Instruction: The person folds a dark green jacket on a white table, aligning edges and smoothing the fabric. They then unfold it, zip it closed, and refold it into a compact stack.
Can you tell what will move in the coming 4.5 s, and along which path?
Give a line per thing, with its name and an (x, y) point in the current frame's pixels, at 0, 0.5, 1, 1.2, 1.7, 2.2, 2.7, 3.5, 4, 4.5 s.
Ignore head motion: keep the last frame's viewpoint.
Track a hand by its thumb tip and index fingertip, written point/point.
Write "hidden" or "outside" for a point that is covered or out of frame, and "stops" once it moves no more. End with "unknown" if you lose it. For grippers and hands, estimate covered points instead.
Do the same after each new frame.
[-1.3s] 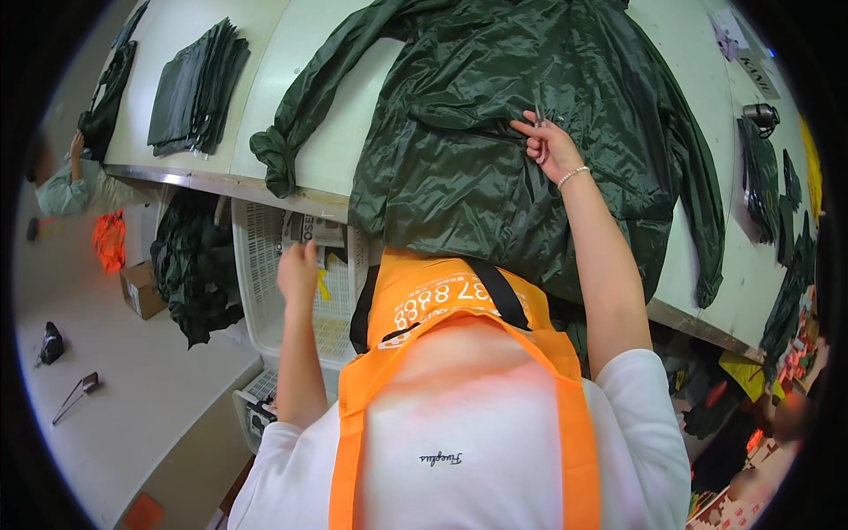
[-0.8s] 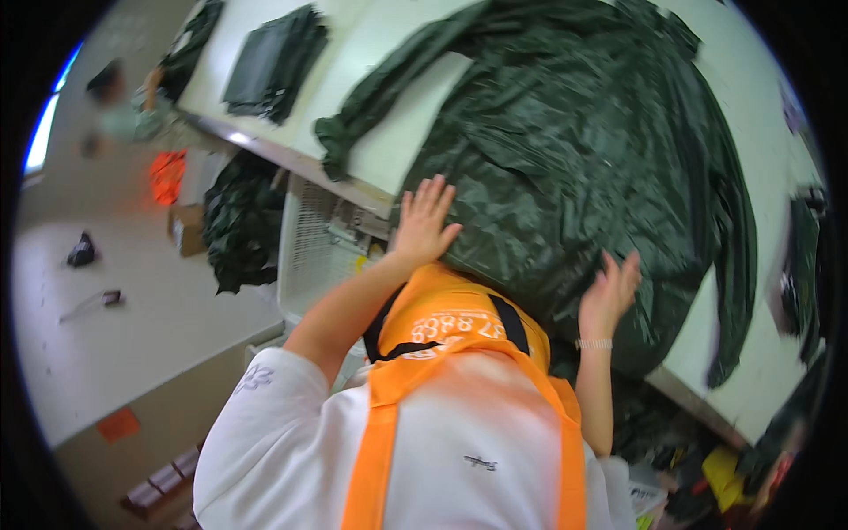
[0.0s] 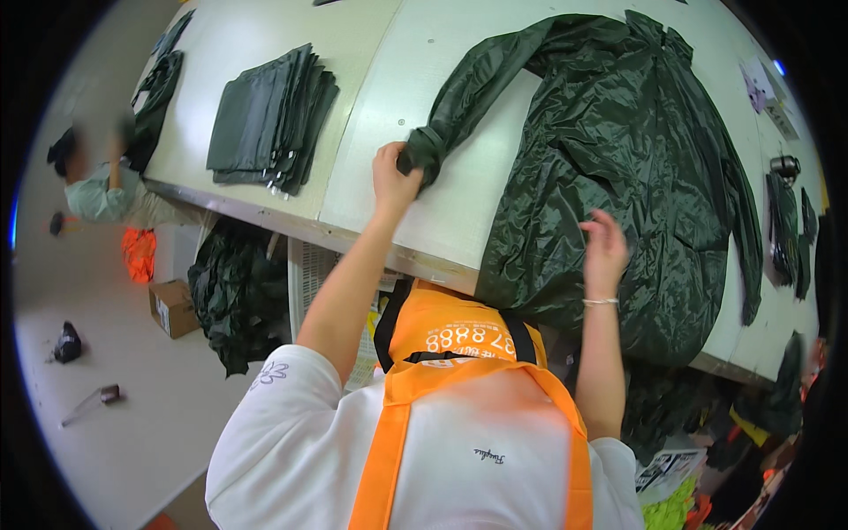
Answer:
small thread snips: hidden (552, 205) (540, 208) (540, 218) (543, 205) (562, 180) (555, 189) (541, 198) (559, 189) (537, 213)
left hand: (420, 167)/(415, 154) (459, 207)/(459, 183) (479, 186)/(489, 168) (484, 183)/(488, 156) (506, 204)/(508, 180) (503, 213)/(496, 204) (512, 208)/(502, 200) (514, 205)/(507, 194) (515, 204)/(508, 194) (503, 159)/(502, 158)
right hand: (602, 224)/(601, 211) (522, 211)/(521, 204) (506, 206)/(508, 190) (512, 209)/(508, 187) (522, 200)/(526, 193) (535, 180)/(531, 182) (539, 189)/(545, 181) (532, 205)/(539, 193) (536, 200)/(541, 180) (519, 226)/(535, 194)

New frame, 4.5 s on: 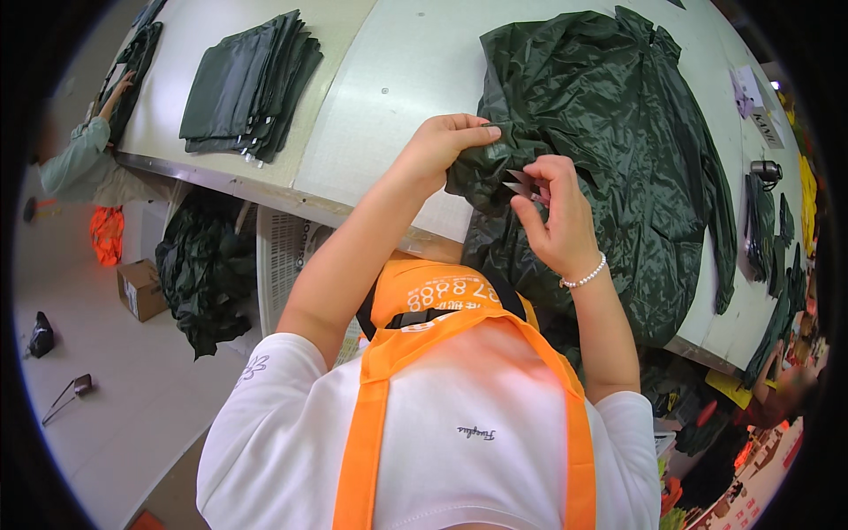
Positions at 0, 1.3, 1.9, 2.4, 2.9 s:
small thread snips: (529, 187) hidden (588, 203) (551, 210) (534, 213)
left hand: (495, 133)/(493, 132) (433, 106)/(426, 101) (463, 159)/(469, 154) (474, 182)/(465, 180) (377, 158)/(369, 142)
right hand: (509, 199)/(528, 168) (477, 200)/(495, 191) (551, 186)/(575, 182) (531, 214)/(542, 200) (512, 218)/(534, 199)

